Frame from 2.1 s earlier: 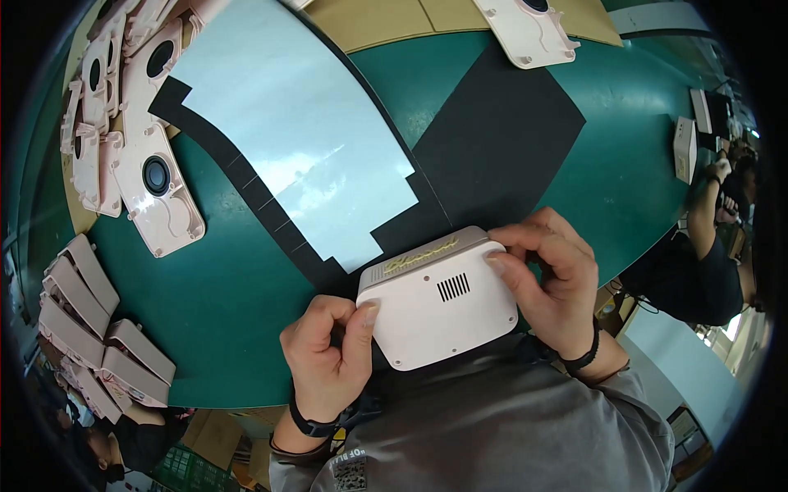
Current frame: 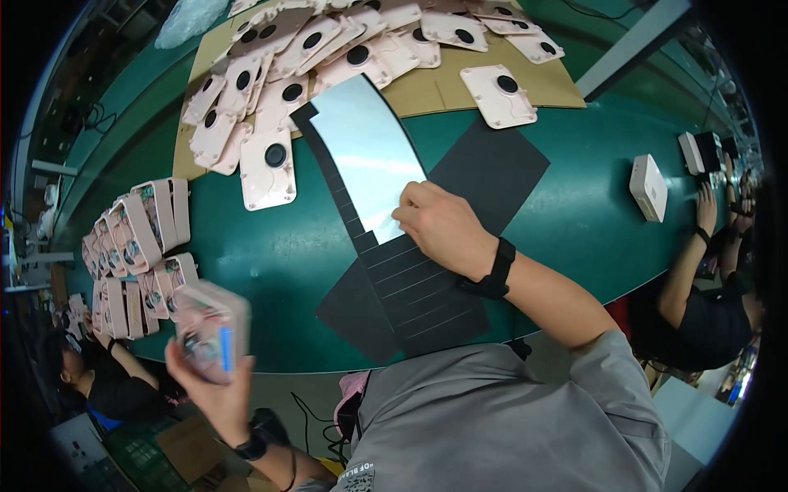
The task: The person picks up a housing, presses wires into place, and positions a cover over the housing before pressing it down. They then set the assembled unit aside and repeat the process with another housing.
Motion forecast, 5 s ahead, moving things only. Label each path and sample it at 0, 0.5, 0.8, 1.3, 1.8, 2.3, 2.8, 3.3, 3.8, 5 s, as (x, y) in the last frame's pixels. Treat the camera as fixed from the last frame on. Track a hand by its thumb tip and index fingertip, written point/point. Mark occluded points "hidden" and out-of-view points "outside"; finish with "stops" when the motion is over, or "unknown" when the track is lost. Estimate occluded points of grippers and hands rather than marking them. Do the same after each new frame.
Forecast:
pink speaker housing with electronics: (212, 330) (409, 303) (420, 290) (405, 272) stops
small black foam tape strip: hidden (405, 223) (411, 217) (467, 280) (459, 278) (437, 285) (415, 292) (415, 296) (418, 295) hidden
left hand: (243, 357)/(170, 339) (400, 331)/(368, 276) (397, 315)/(391, 273) (424, 301)/(427, 278) (425, 303)/(424, 292) (406, 303)/(408, 295) (411, 303)/(409, 298) (408, 302)/(404, 297) (411, 303)/(409, 297) (418, 304)/(415, 298)
right hand: (409, 224)/(405, 218) (407, 220)/(407, 214) (414, 205)/(415, 202) (475, 269)/(472, 275) (465, 273)/(466, 273) (424, 289)/(428, 283) (421, 291)/(422, 279) (427, 295)/(423, 288) (429, 295)/(428, 289) (435, 290)/(431, 287)

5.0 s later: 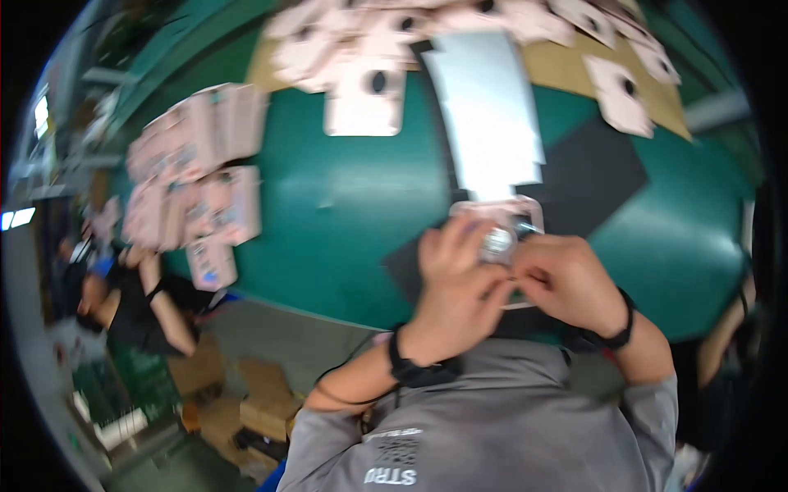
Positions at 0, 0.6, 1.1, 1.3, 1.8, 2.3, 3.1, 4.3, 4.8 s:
pink speaker housing with electronics: (496, 250) (500, 253) (496, 253) (497, 248) (512, 258) (488, 254) (506, 263) (528, 255) (529, 259)
pink vented back cover: (619, 96) (619, 96) (619, 96) (619, 96) (619, 96) (619, 96) (624, 156) (618, 213) (618, 213)
left hand: (501, 285)/(501, 279) (499, 287)/(497, 271) (491, 283)/(488, 274) (489, 282)/(489, 273) (505, 285)/(508, 279) (482, 280)/(485, 273) (460, 288)/(535, 217) (513, 268)/(509, 208) (515, 269)/(531, 225)
right hand: (523, 277)/(523, 273) (517, 282)/(520, 277) (514, 283)/(514, 275) (514, 282)/(511, 272) (527, 285)/(523, 280) (502, 286)/(499, 273) (635, 182)/(635, 180) (529, 288)/(530, 271) (541, 261)/(541, 244)

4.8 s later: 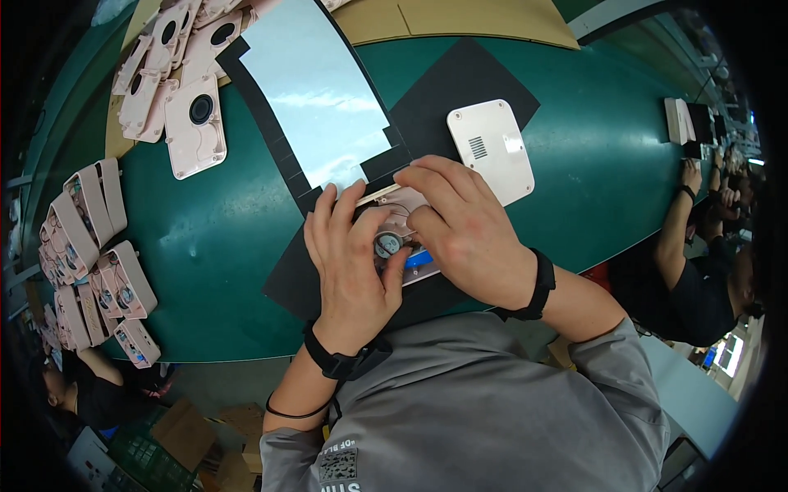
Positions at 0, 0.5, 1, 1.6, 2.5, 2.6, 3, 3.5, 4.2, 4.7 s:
pink speaker housing with electronics: (400, 236) (410, 231) (409, 229) (410, 232) (400, 228) (400, 228) (398, 221) (396, 215) (406, 230) (427, 237)
pink vented back cover: (491, 151) (491, 151) (491, 151) (491, 151) (474, 251) (445, 261) (401, 238) (400, 232) (411, 237) (428, 237)
left hand: (396, 248)/(386, 201) (397, 247)/(411, 223) (396, 246)/(413, 228) (390, 247)/(413, 230) (387, 304)/(365, 269) (384, 303)/(374, 289) (346, 267)/(347, 274) (349, 258)/(350, 266) (430, 296)/(428, 234) (441, 292)/(445, 222)
right hand: (421, 231)/(411, 214) (452, 243)/(447, 227) (448, 247)/(440, 231) (447, 257)/(432, 232) (520, 203)/(511, 182) (495, 228)/(484, 210) (456, 220)/(448, 196) (454, 214)/(450, 188) (447, 205)/(457, 189) (453, 204)/(461, 207)

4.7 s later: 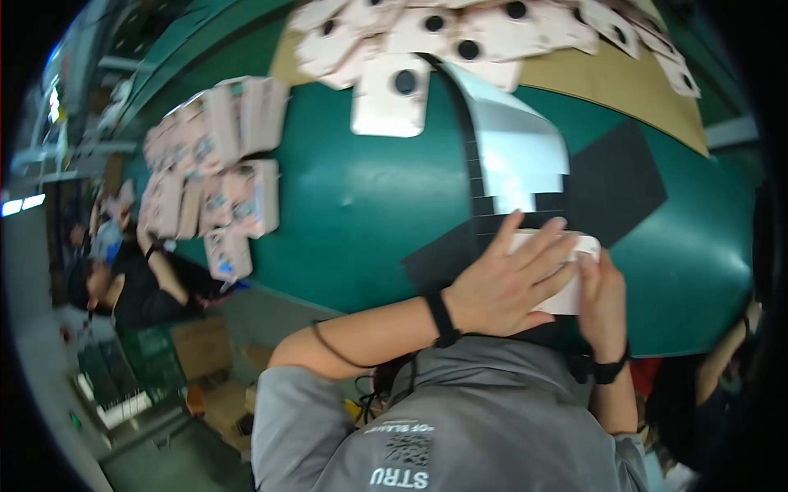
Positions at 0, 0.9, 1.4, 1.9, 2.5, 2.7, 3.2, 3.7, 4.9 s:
pink speaker housing with electronics: (552, 273) (715, 234) stops
pink vented back cover: (552, 273) (724, 238) stops
pink speaker housing with electronics: (252, 197) (301, 206) (497, 248) (497, 245) (530, 251) (545, 255) (547, 257) stops
small black foam tape strip: hidden hidden hidden hidden (575, 272) (575, 302) (542, 279) (532, 275) (539, 272)
left hand: (542, 324)/(573, 266) (311, 232)/(297, 226) (465, 305)/(473, 299) (452, 286)/(459, 267) (518, 273)/(509, 260) (525, 283)/(520, 274) (517, 277)/(518, 272) stops
right hand: (581, 254)/(582, 259) (580, 239)/(581, 224) (530, 198)/(530, 195) (538, 194)/(539, 190) (583, 269)/(577, 271) (584, 294)/(581, 293) (544, 287)/(550, 279) (539, 275)/(547, 269) (545, 280)/(548, 268)

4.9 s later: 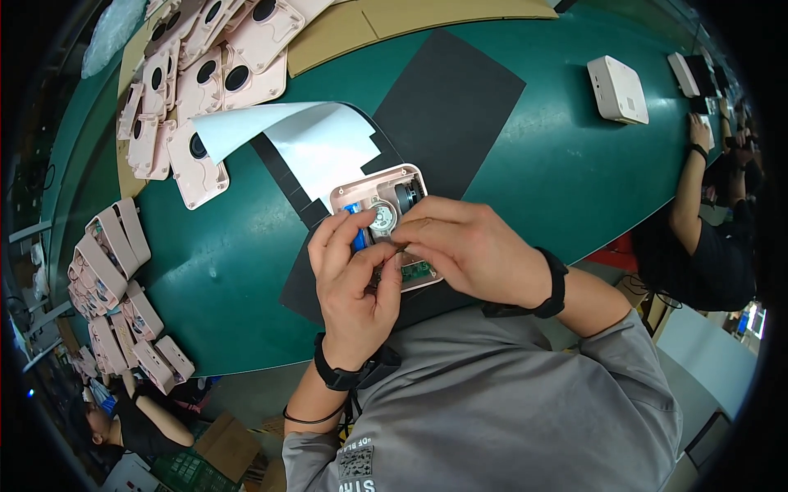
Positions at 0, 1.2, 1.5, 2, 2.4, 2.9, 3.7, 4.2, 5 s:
pink vented back cover: outside outside outside outside outside (418, 33) (499, 162) stops
small black foam tape strip: (400, 247) (398, 254) (397, 252) (389, 254) (382, 255) (382, 255) hidden hidden hidden
left hand: (392, 261)/(389, 251) (386, 265)/(387, 255) (384, 266)/(387, 256) (385, 266)/(377, 248) (386, 300)/(330, 219) (385, 276)/(350, 174) (417, 293)/(342, 204) (390, 252)/(352, 199) (387, 245)/(388, 212)
right hand: (412, 251)/(406, 239) (411, 255)/(413, 250) (412, 260)/(411, 252) (434, 229)/(428, 216) (312, 42)/(327, 24) (451, 14)/(455, 0) (396, 276)/(398, 251) (412, 264)/(407, 245) (412, 234)/(406, 214)

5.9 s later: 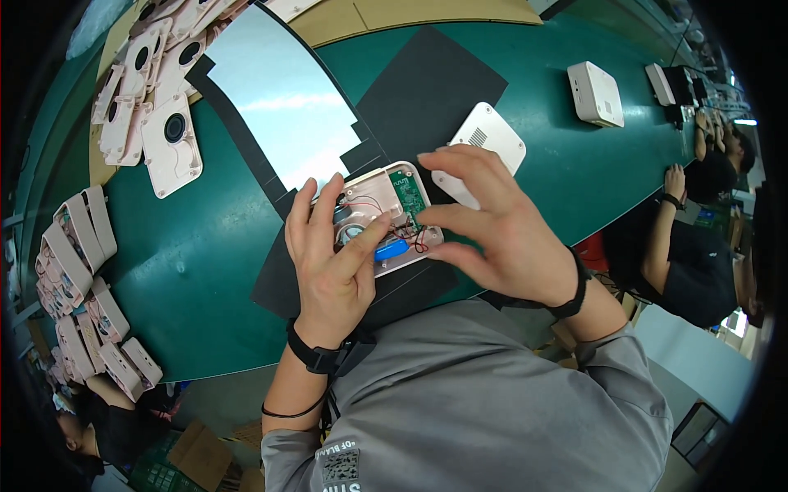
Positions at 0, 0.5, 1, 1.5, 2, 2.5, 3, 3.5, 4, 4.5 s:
pink vented back cover: (481, 153) (481, 153) (481, 153) (481, 153) (486, 187) (489, 209) (395, 252) (383, 238) (390, 225) (381, 239)
left hand: (365, 242)/(390, 219) (366, 240)/(389, 218) (366, 241)/(390, 215) (361, 237)/(381, 218) (374, 250)/(347, 194) (351, 274)/(296, 228) (335, 283)/(336, 282) (328, 260)/(331, 271) (392, 263)/(370, 203) (404, 294)/(407, 225)
right hand: (434, 251)/(436, 223) (422, 250)/(424, 225) (407, 226)/(411, 213) (410, 221)/(410, 192) (502, 164)/(512, 140) (537, 152)/(517, 141) (438, 206)/(427, 188) (428, 200)/(417, 172) (417, 191)/(422, 164) (403, 205)/(426, 208)

